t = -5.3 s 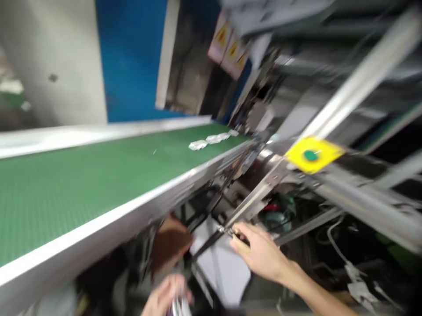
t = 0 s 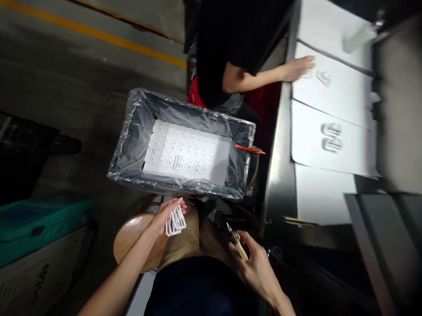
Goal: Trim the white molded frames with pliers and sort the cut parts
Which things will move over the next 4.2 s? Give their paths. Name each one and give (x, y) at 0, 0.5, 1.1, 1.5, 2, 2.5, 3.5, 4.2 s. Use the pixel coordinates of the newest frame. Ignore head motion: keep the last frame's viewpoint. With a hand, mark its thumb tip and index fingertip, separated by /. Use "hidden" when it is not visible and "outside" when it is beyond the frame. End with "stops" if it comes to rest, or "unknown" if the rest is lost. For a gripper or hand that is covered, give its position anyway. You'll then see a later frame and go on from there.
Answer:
wooden-handled cutting pliers: (238, 242) (281, 295) outside outside outside (291, 213) (290, 208) (290, 208)
stack of white molded frames: (175, 220) (253, 303) outside outside outside (280, 263) (294, 253) (281, 237)
left hand: (184, 200)/(186, 204) (263, 254)/(273, 280) outside outside (345, 296)/outside (292, 226)/(305, 245) (323, 231)/(303, 229) (300, 214)/(302, 225)
right hand: (235, 246)/(233, 239) outside/(297, 298) outside outside outside (291, 215)/(296, 219) (302, 264)/(292, 251) (307, 255)/(301, 248)

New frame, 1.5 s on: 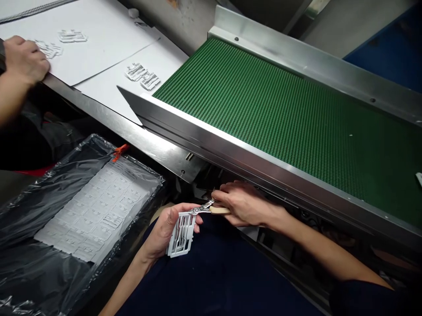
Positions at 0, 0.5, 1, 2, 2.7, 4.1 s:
wooden-handled cutting pliers: (212, 208) (209, 195) (178, 159) (178, 155) stops
stack of white molded frames: (181, 233) (177, 231) (160, 217) (156, 205) (150, 204) hidden
white molded frame: hidden hidden hidden hidden (173, 189) (114, 95)
left hand: (176, 207)/(200, 207) (171, 200)/(194, 205) (148, 190)/(165, 187) (151, 177)/(159, 180) (148, 175)/(157, 178) (100, 220)/(102, 222)
right hand: (226, 209)/(222, 206) (211, 200)/(214, 200) (174, 164)/(183, 158) (155, 209)/(164, 199) (184, 181)/(168, 189) (115, 99)/(128, 92)

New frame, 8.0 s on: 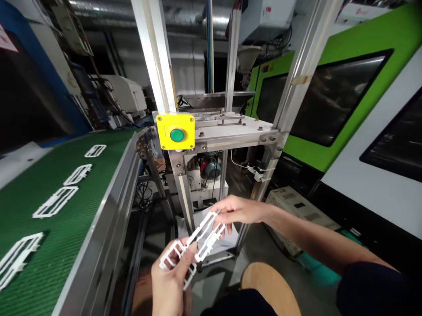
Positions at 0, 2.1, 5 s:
stack of white molded frames: (177, 262) (170, 239) hidden
left hand: (193, 248)/(190, 245) (160, 223)/(174, 219) unknown
right hand: (218, 221)/(207, 222) (203, 195)/(189, 201) (191, 110)/(192, 108)

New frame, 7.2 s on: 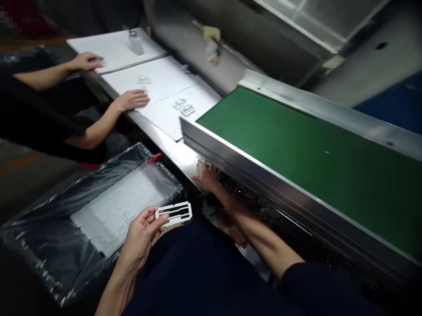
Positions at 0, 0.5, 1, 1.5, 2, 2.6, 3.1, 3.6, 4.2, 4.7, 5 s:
wooden-handled cutting pliers: (200, 168) (196, 165) (206, 195) (214, 189) (209, 192) (209, 191) (205, 201) (204, 203) (202, 206) (218, 219) (221, 217)
white molded frame: (174, 214) (171, 207) (174, 190) (192, 203) (194, 216) (198, 216) (197, 227) (197, 230) (195, 232) (199, 232) (202, 231)
left hand: (170, 214)/(163, 209) (162, 208)/(160, 206) (170, 198)/(166, 196) (191, 206)/(191, 200) (188, 202)/(187, 200) (190, 203)/(190, 205) (192, 203)/(191, 206) (190, 216)/(185, 225) (191, 213)/(188, 219) (200, 211)/(198, 217) (205, 209)/(203, 216)
right hand: (195, 177)/(204, 164) (195, 173)/(199, 162) (207, 194)/(201, 196) (201, 195)/(206, 189) (201, 206)/(203, 198) (203, 205)/(204, 197) (202, 217)/(200, 208) (201, 220)/(199, 211) (199, 222)/(197, 214) (224, 227)/(222, 218) (228, 225)/(228, 217)

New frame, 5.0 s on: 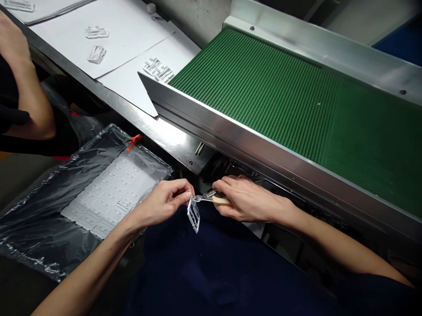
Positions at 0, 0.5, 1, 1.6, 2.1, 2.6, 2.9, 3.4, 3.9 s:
wooden-handled cutting pliers: (213, 197) (216, 196) (217, 194) (231, 185) (226, 188) stops
white molded frame: (193, 214) (198, 212) (201, 213) (200, 197) (199, 200) stops
left hand: (193, 193)/(192, 200) (199, 190)/(197, 198) (203, 190)/(200, 196) (201, 186)/(210, 181) (197, 183)/(212, 181) (198, 184)/(212, 182) (199, 184)/(212, 182) (200, 184)/(213, 180) (199, 182)/(213, 179)
right hand: (221, 205)/(220, 197) (224, 204)/(228, 195) (226, 197)/(228, 195) (230, 194)/(231, 187) (225, 196)/(229, 185) (224, 197)/(229, 187) (224, 196)/(228, 187) (225, 195)/(230, 185) (224, 192)/(229, 185)

